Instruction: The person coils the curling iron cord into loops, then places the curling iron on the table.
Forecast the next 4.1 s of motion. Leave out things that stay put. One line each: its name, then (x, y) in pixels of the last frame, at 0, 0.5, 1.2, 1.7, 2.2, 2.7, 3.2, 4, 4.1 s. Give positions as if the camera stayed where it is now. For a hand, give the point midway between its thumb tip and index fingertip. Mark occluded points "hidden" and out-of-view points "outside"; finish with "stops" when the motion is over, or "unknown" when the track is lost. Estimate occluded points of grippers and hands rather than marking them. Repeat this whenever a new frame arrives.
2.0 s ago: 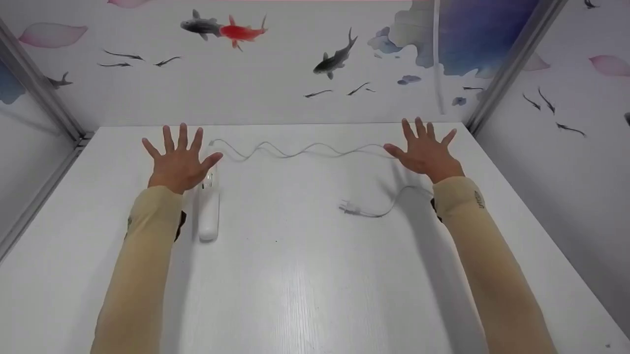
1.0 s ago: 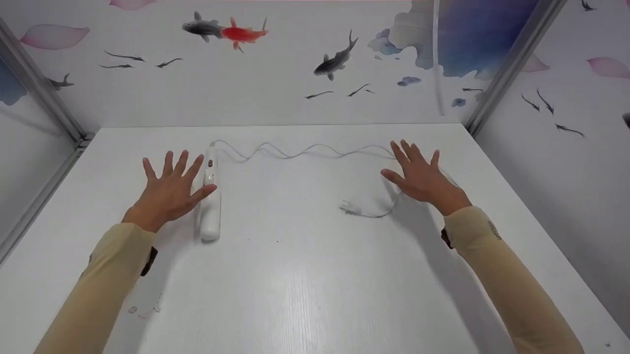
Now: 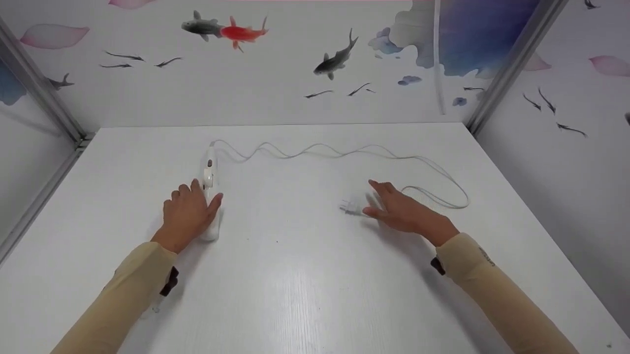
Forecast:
white curling iron: (211, 194) (211, 194) (209, 194) (207, 193) (197, 194) (207, 194) (230, 197) (251, 203) (256, 204)
white power cord with plug: (368, 147) (368, 147) (368, 147) (370, 146) (371, 146) (382, 142) (395, 140) (411, 146) (414, 146)
left hand: (214, 193) (220, 195) (220, 195) (215, 193) (206, 200) (216, 201) (239, 199) (261, 208) (266, 210)
right hand: (371, 197) (365, 212) (369, 219) (368, 220) (371, 223) (385, 226) (414, 227) (446, 226) (448, 224)

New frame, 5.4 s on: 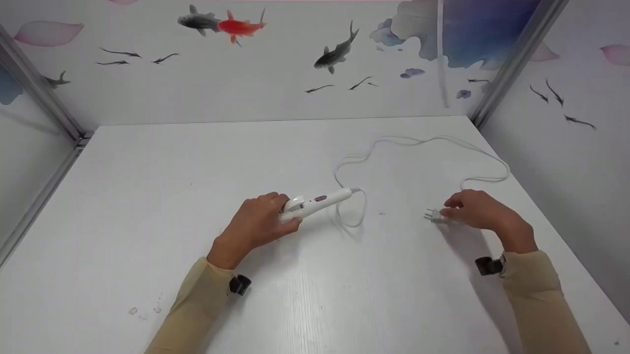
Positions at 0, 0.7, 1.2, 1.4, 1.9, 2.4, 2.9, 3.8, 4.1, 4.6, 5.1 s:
white curling iron: (289, 211) (281, 206) (279, 200) (279, 199) (279, 198) (287, 206) (298, 226) (287, 208) (284, 205) (291, 210) (300, 228)
white power cord with plug: (421, 141) (422, 140) (422, 140) (422, 140) (423, 141) (427, 140) (433, 137) (438, 138) (439, 139) (446, 142) (451, 142)
left hand: (297, 217) (290, 210) (289, 208) (290, 204) (287, 201) (295, 211) (304, 232) (293, 214) (293, 210) (299, 216) (308, 233)
right hand: (445, 212) (381, 213) (354, 212) (348, 207) (343, 210) (331, 215) (346, 221) (336, 211) (334, 221) (343, 220) (349, 210)

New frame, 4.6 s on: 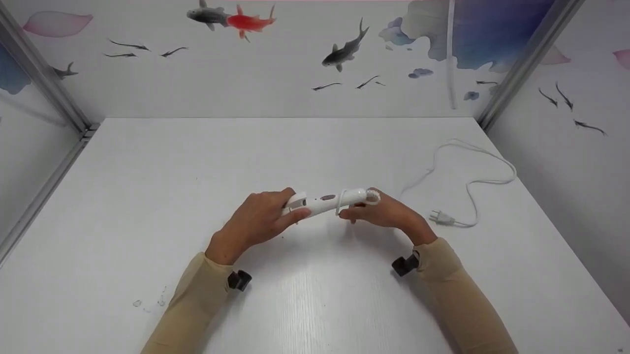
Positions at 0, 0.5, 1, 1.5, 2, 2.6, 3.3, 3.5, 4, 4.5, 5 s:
white curling iron: (296, 207) (305, 226) (297, 210) (295, 211) (297, 211) (300, 221) (304, 226) (302, 220) (292, 205) (291, 203) (298, 212)
white power cord with plug: (454, 144) (459, 144) (466, 153) (468, 153) (475, 155) (478, 156) (481, 159) (483, 158) (477, 192) (488, 233) (493, 235)
left hand: (304, 214) (313, 231) (305, 215) (302, 216) (303, 217) (308, 229) (314, 234) (311, 227) (299, 211) (298, 209) (305, 220)
right hand: (348, 219) (354, 209) (348, 210) (357, 235) (357, 227) (361, 211) (358, 203) (355, 201) (348, 210) (352, 216) (356, 218)

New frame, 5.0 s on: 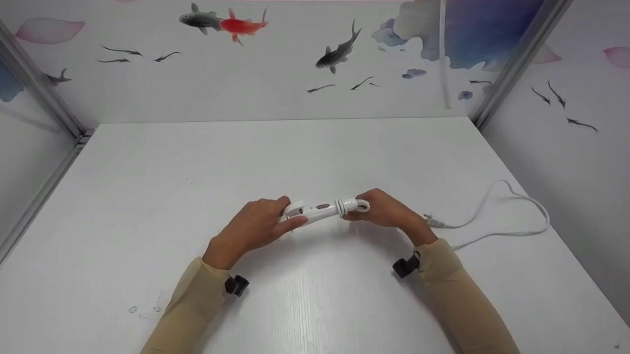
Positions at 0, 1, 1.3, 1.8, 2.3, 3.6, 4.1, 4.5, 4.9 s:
white curling iron: (293, 214) (300, 229) (296, 222) (289, 209) (282, 201) (304, 231) (297, 216) (286, 199) (276, 191)
white power cord with plug: (487, 234) (481, 232) (473, 232) (466, 229) (463, 237) (470, 272) (481, 288) (444, 239) (439, 235)
left hand: (300, 222) (310, 238) (305, 232) (298, 219) (291, 209) (312, 238) (307, 224) (295, 205) (288, 196)
right hand: (352, 219) (346, 212) (344, 204) (339, 200) (345, 224) (349, 204) (342, 197) (339, 195) (336, 206)

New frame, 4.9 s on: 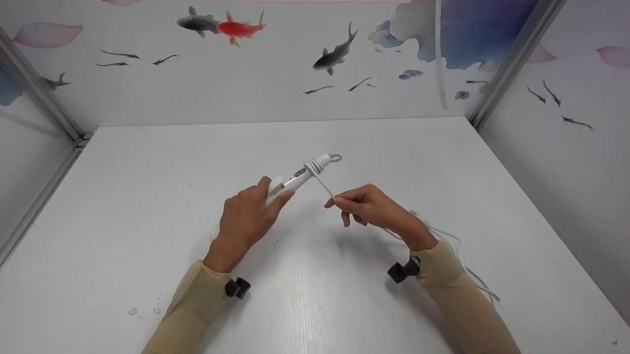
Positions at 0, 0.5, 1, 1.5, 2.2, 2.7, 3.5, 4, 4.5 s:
white curling iron: (276, 192) (282, 195) (297, 213) (302, 227) (305, 232) (303, 227) (286, 205) (293, 211) (296, 220)
white power cord with plug: (438, 234) (441, 233) (448, 236) (453, 237) (449, 238) (448, 238) (329, 197) (335, 199) (340, 209)
left hand: (287, 197) (294, 200) (304, 219) (312, 236) (313, 239) (310, 234) (294, 214) (302, 221) (304, 231)
right hand: (336, 206) (342, 213) (350, 213) (349, 206) (341, 210) (344, 204) (338, 224) (338, 223) (351, 213)

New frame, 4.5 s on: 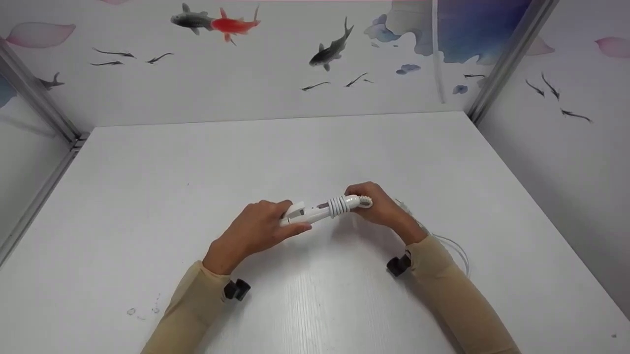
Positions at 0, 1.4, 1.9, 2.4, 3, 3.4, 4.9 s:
white curling iron: (293, 217) (292, 211) (288, 207) (285, 202) (298, 220) (301, 229) (283, 197)
white power cord with plug: (338, 206) (326, 198) (327, 197) (323, 188) (340, 211) (345, 221) (324, 179)
left hand: (302, 228) (300, 221) (298, 217) (297, 210) (307, 231) (311, 239) (293, 204)
right hand: (349, 210) (334, 199) (339, 221) (341, 223) (349, 211) (346, 212) (335, 193)

